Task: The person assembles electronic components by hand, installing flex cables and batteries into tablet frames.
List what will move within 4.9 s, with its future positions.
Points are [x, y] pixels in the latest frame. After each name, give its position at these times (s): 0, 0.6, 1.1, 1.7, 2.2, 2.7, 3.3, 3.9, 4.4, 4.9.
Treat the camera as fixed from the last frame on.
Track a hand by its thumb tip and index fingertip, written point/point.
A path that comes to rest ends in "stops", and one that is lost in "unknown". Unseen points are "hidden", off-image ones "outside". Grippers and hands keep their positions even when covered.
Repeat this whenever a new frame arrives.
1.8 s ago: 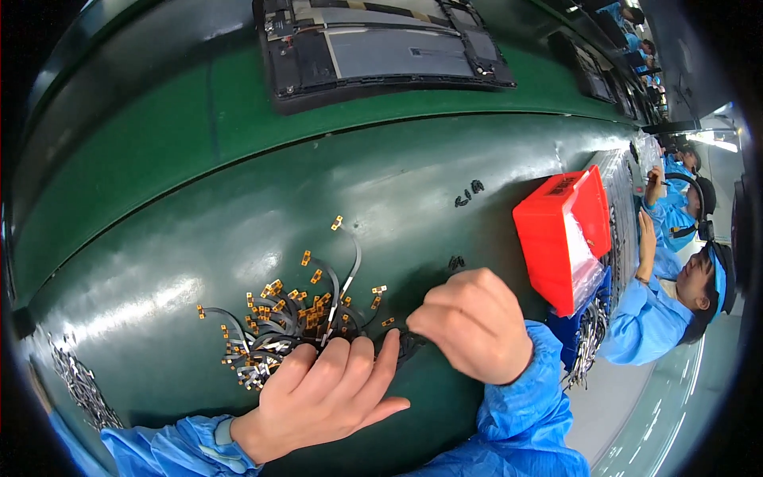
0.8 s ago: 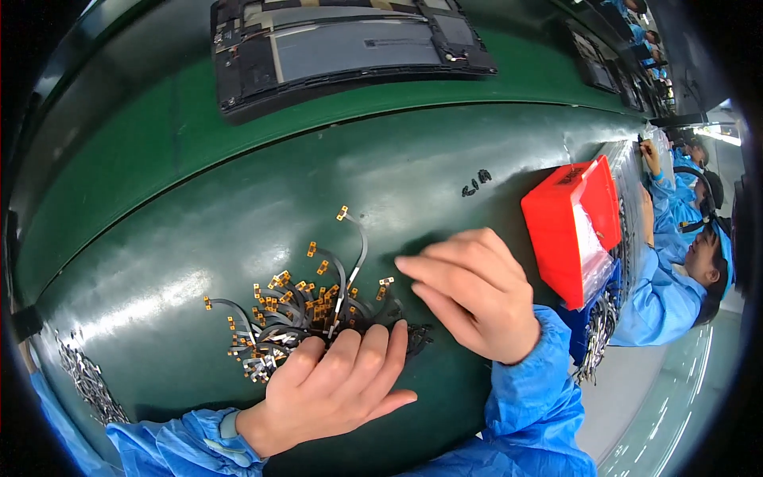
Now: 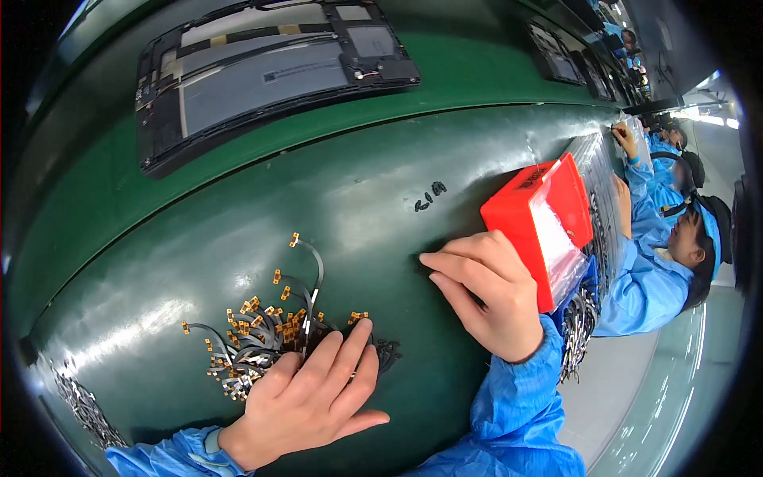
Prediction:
left hand: [382, 408]/[359, 353] [383, 412]/[357, 358] [387, 408]/[361, 358] [389, 413]/[359, 361] [387, 415]/[353, 367] [386, 420]/[361, 365] [401, 415]/[370, 359] [402, 410]/[370, 359] [394, 417]/[363, 365] [340, 400]/[307, 340]
right hand: [441, 277]/[433, 259] [421, 281]/[417, 263] [425, 278]/[428, 265] [390, 332]/[377, 311] [407, 338]/[380, 317] [420, 272]/[417, 260] [400, 332]/[384, 317] [406, 337]/[384, 321] [403, 346]/[384, 328] [455, 324]/[426, 318]

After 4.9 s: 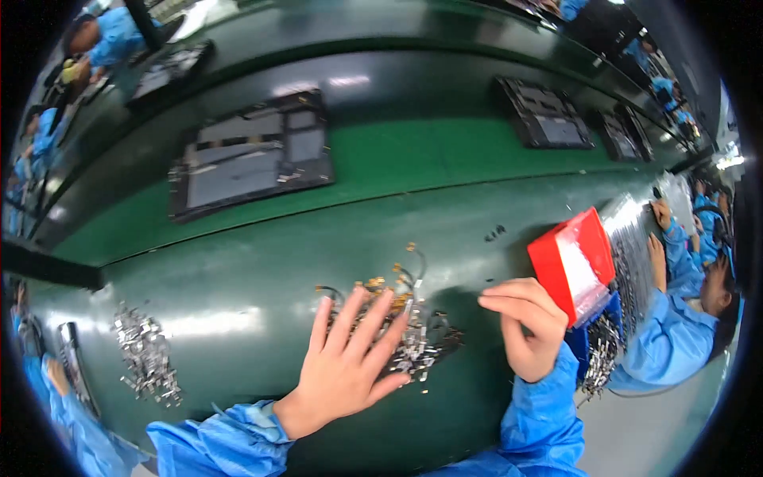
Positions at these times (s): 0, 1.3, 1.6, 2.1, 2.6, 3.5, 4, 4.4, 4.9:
black tablet frame with silver panels: [250, 155] [290, 341] [282, 343] [269, 353] stops
thin curved black flex cable: hidden hidden hidden [129, 315] [148, 321] [231, 451] [255, 442] [289, 413] [262, 428]
left hand: [408, 373]/[397, 318] [165, 335]/[163, 329] [186, 317]/[182, 309] [120, 309]/[109, 293] [128, 336]/[118, 317] [240, 447]/[243, 433] [267, 457]/[259, 436] [273, 458]/[285, 431] [262, 467]/[266, 434]
right hand: [502, 312]/[485, 296] [287, 246]/[261, 228] [281, 255]/[249, 241] [153, 328]/[137, 305] [136, 312]/[135, 298] [227, 460]/[209, 449] [283, 451]/[257, 457] [600, 234]/[602, 228] [299, 441]/[264, 432]

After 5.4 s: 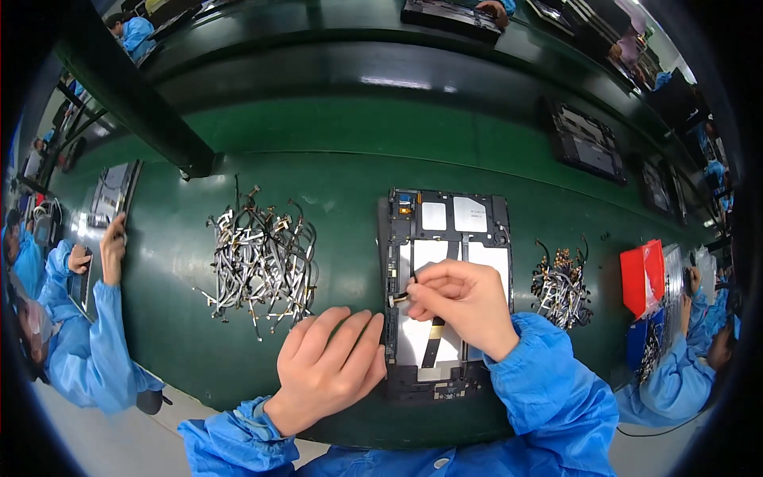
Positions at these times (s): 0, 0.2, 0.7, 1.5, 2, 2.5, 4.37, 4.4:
black tablet frame with silver panels: [448, 286] [448, 286] [448, 286] [448, 286] [448, 286] [448, 286] [439, 277] [435, 264]
thin curved black flex cable: [405, 293] [401, 298] [398, 294] [410, 279] [410, 272] [412, 273] [386, 250] [386, 250]
left hand: [369, 346]/[373, 321] [372, 339]/[375, 314] [379, 331]/[383, 310] [423, 349]/[415, 332] [432, 355]/[409, 326] [437, 358]/[409, 329] [380, 365]/[361, 320] [374, 361]/[356, 314]
right hand: [411, 291]/[410, 286] [405, 300]/[407, 296] [409, 306]/[409, 298] [414, 283]/[417, 276] [421, 280]/[416, 270] [421, 258]/[423, 252] [492, 357]/[521, 296] [496, 348]/[528, 281]

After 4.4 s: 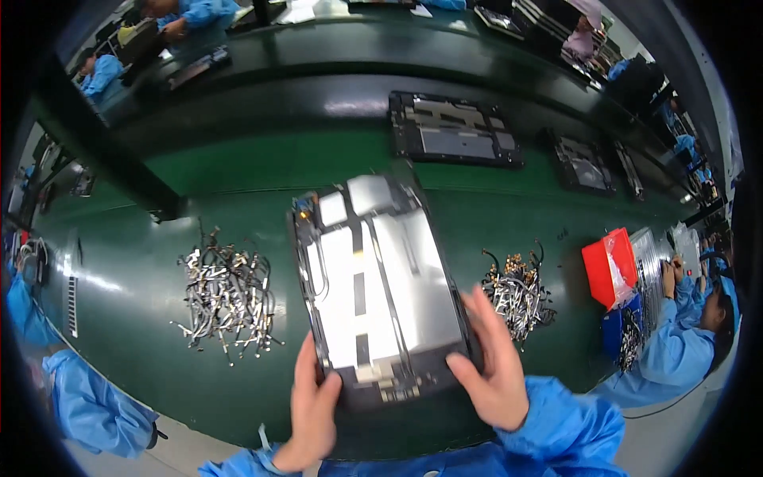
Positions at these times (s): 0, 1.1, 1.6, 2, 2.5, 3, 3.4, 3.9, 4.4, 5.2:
black tablet frame with silver panels: [376, 286] [241, 125] stops
black tablet frame with silver panels: [454, 129] [435, 137] [422, 339] [414, 334] stops
thin curved black flex cable: hidden hidden hidden hidden [265, 257] [283, 256] [394, 352] [465, 388] [468, 374] [453, 382]
left hand: [335, 378]/[316, 336] [391, 161]/[381, 158] [245, 272]/[242, 267] [268, 256]/[266, 255] [246, 258]/[244, 250] [278, 300]/[243, 252] [389, 383]/[401, 363] [452, 397]/[463, 382] [460, 403]/[480, 381] [439, 422]/[452, 408]
right hand: [447, 360]/[472, 293] [482, 131]/[488, 116] [454, 253]/[418, 210] [454, 243]/[433, 205] [384, 286]/[360, 262] [290, 232]/[290, 222] [405, 337]/[389, 306] [481, 391]/[483, 381] [500, 396]/[512, 379] [634, 264]/[640, 245]

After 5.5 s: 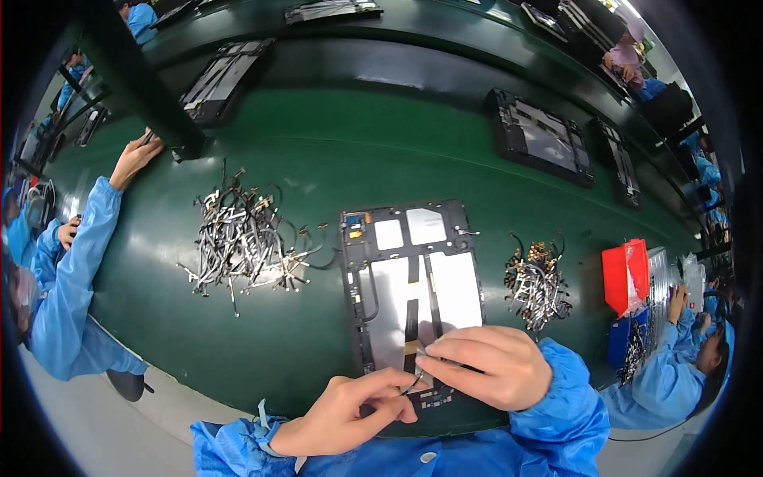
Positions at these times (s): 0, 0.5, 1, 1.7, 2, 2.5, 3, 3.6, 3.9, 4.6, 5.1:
thin curved black flex cable: [417, 372] [381, 326] [377, 326] [379, 324] [381, 324] [383, 311] [379, 304] stops
left hand: [396, 405]/[419, 379] [360, 367]/[355, 342] [358, 362]/[360, 339] [371, 363]/[364, 350] [401, 372]/[400, 359] [390, 351]/[381, 351] [392, 359]/[379, 346] [397, 351]/[376, 354] [391, 349]/[378, 353] [348, 393]/[350, 374] [355, 398]/[359, 369]
right hand: [450, 375]/[427, 358] [394, 322]/[391, 314] [395, 321]/[388, 312] [398, 320]/[390, 310] [397, 320]/[387, 310] [397, 313]/[388, 300] [386, 294]/[384, 284] [392, 295]/[385, 280] [401, 296]/[384, 271] [483, 334]/[490, 296] [475, 335]/[491, 288]

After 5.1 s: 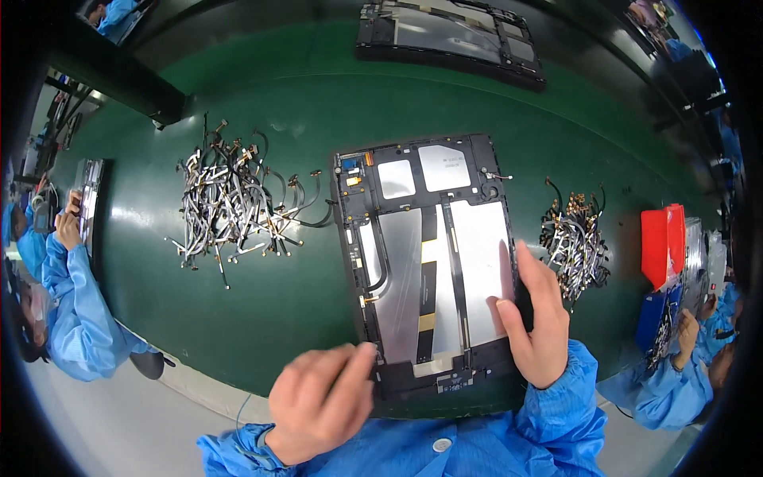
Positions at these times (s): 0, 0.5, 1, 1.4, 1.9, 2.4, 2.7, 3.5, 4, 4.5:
black tablet frame with silver panels: [427, 265] [525, 275] [580, 72] [576, 58] stops
black tablet frame with silver panels: [451, 36] [451, 36] [451, 36] [451, 36] [383, 33] outside [199, 208] [343, 284] [429, 306] [426, 296]
left hand: [361, 379]/[363, 347] [330, 382]/[331, 350] [216, 412]/[218, 413] [301, 317]/[295, 264] [298, 35]/[298, 49] [136, 16]/[166, 3] [79, 324]/[84, 283] [294, 402]/[268, 375] [397, 433]/[412, 420] [316, 371]/[308, 330]
right hand: [503, 302]/[524, 246] [579, 322]/[613, 221] [600, 85]/[608, 67] [545, 69]/[541, 38] [423, 49]/[454, 20] [387, 350]/[364, 318] [358, 356]/[341, 306] [593, 319]/[617, 288] [677, 244]/[681, 245] [595, 344]/[622, 330]

